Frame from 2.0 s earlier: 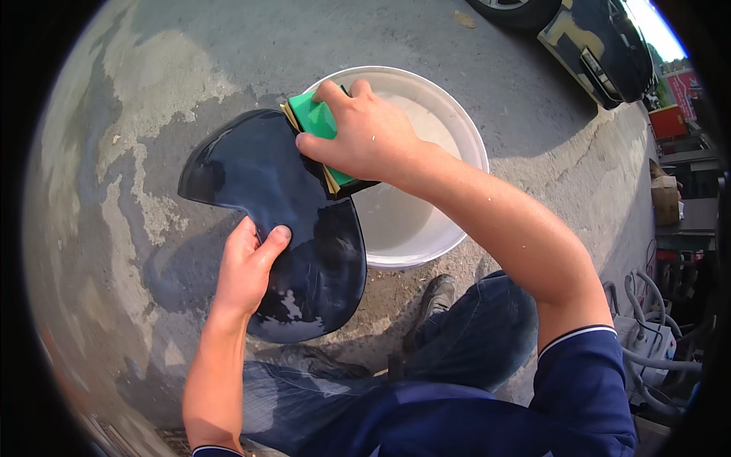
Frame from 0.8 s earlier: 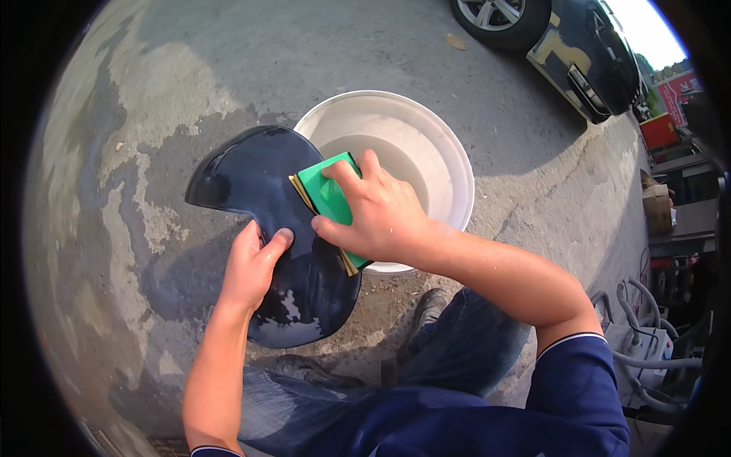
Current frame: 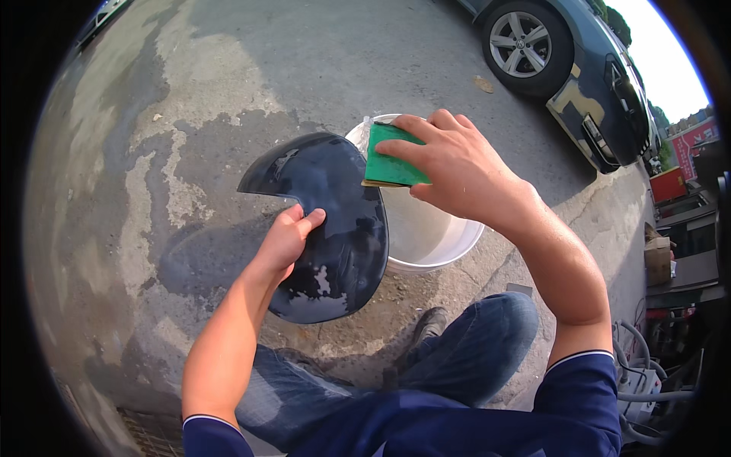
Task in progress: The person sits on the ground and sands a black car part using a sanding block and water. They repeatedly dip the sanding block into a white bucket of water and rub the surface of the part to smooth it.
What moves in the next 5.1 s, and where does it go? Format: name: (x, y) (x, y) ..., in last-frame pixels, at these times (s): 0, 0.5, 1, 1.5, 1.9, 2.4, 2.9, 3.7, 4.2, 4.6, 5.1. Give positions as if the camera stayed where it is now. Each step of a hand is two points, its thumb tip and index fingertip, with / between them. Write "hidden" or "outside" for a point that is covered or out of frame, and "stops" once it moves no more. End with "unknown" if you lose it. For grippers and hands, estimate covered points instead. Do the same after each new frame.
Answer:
black car mirror cover: (335, 211) (348, 211) (341, 225) (353, 210) (352, 211) (361, 204) (347, 231) (336, 196) (344, 220) (330, 231) (325, 232)
green sanding block with sandpaper: (400, 157) (371, 159) (327, 179) (367, 136) (327, 145) (358, 132) (344, 186) (364, 219) (422, 182) (399, 210) (399, 183)
left hand: (323, 212)/(325, 215) (351, 232)/(344, 211) (352, 233)/(342, 217) (340, 256)/(319, 244) (344, 252)/(320, 239) (348, 246)/(328, 231) (346, 246)/(328, 233) (337, 246)/(323, 238) (329, 238)/(316, 239) (313, 217)/(310, 222) (303, 221)/(301, 227)
right hand: (418, 184)/(385, 149) (368, 178)/(366, 144) (333, 186)/(331, 155) (354, 155)/(358, 124) (318, 175)/(318, 142) (338, 154)/(345, 129) (347, 194)/(347, 154) (367, 230)/(370, 186) (410, 188)/(423, 165) (404, 230)/(399, 206) (386, 199)/(400, 171)

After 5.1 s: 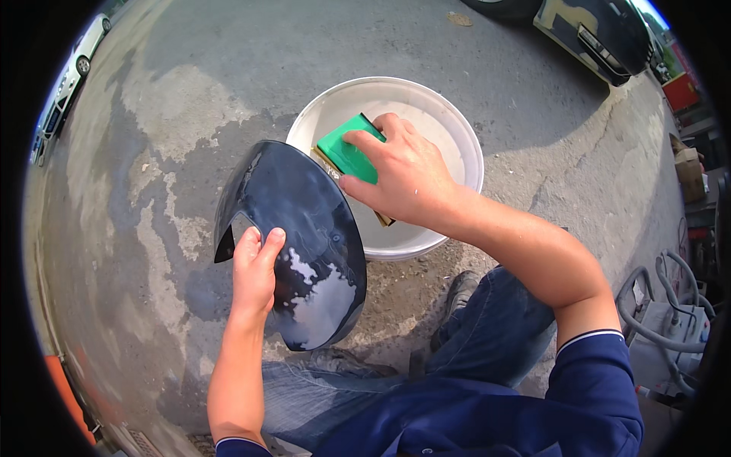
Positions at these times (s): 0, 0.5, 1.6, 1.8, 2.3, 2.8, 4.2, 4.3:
green sanding block with sandpaper: (356, 160) (324, 194) (359, 191) (346, 209) (342, 195) (341, 239) (415, 164) (407, 180)
left hand: (276, 230)/(277, 236) (280, 233)/(274, 241) (274, 225)/(271, 237) (272, 224)/(273, 235) (277, 207)/(270, 230) (275, 213)/(268, 235) (280, 205)/(281, 218) (274, 207)/(276, 219)
right hand: (346, 183)/(355, 146) (319, 220)/(320, 175) (341, 242)/(342, 192) (340, 236)/(341, 184) (338, 223)/(334, 168) (350, 271)/(328, 222) (411, 184)/(407, 154) (412, 195)/(398, 172)

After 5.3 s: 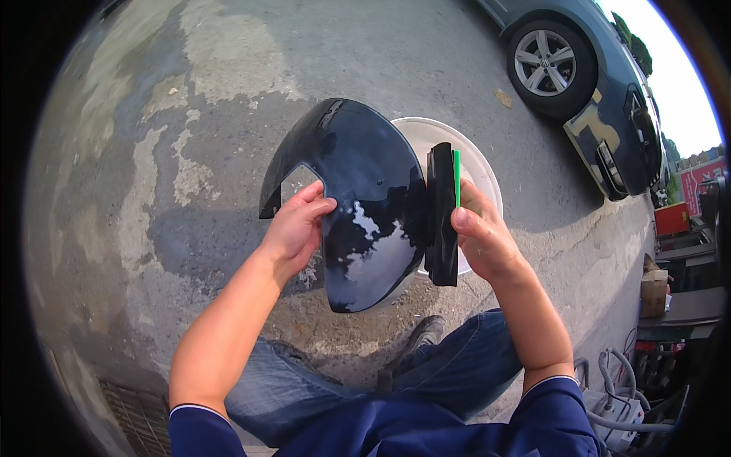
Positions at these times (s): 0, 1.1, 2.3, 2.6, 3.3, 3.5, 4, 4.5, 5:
black car mirror cover: (360, 197) (386, 233) (338, 211) (330, 218) (331, 231) (331, 238) (332, 231) (323, 229) (323, 219)
green sanding block with sandpaper: (444, 213) (431, 193) (489, 173) (455, 183) (426, 213) (397, 235) (417, 228) (384, 228) (420, 220)
left hand: (336, 197)/(342, 185) (353, 213)/(328, 160) (282, 168)/(277, 184) (278, 175)/(271, 194) (334, 188)/(312, 198) (340, 190)/(317, 196) (333, 183)/(308, 192) (310, 188)/(294, 194) (308, 180)/(290, 189)
right hand: (448, 216)/(428, 177) (440, 193)/(418, 168) (503, 162)/(477, 147) (458, 181)/(457, 153) (442, 241)/(419, 210) (413, 262)/(385, 235) (435, 253)/(406, 231) (405, 257)/(376, 230) (436, 246)/(410, 224)

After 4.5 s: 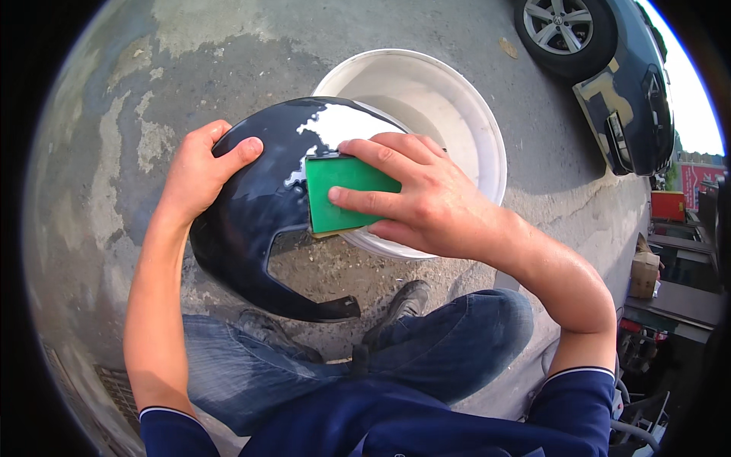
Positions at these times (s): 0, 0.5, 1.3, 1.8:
green sanding block with sandpaper: (352, 194) (401, 184) (378, 190) (360, 154)
left hand: (261, 143)/(245, 150) (258, 133)/(241, 144) (282, 138)/(256, 152) (271, 133)/(252, 158)
right hand: (381, 232)/(338, 199) (422, 218)/(386, 191) (395, 232)/(355, 196) (370, 201)/(350, 149)

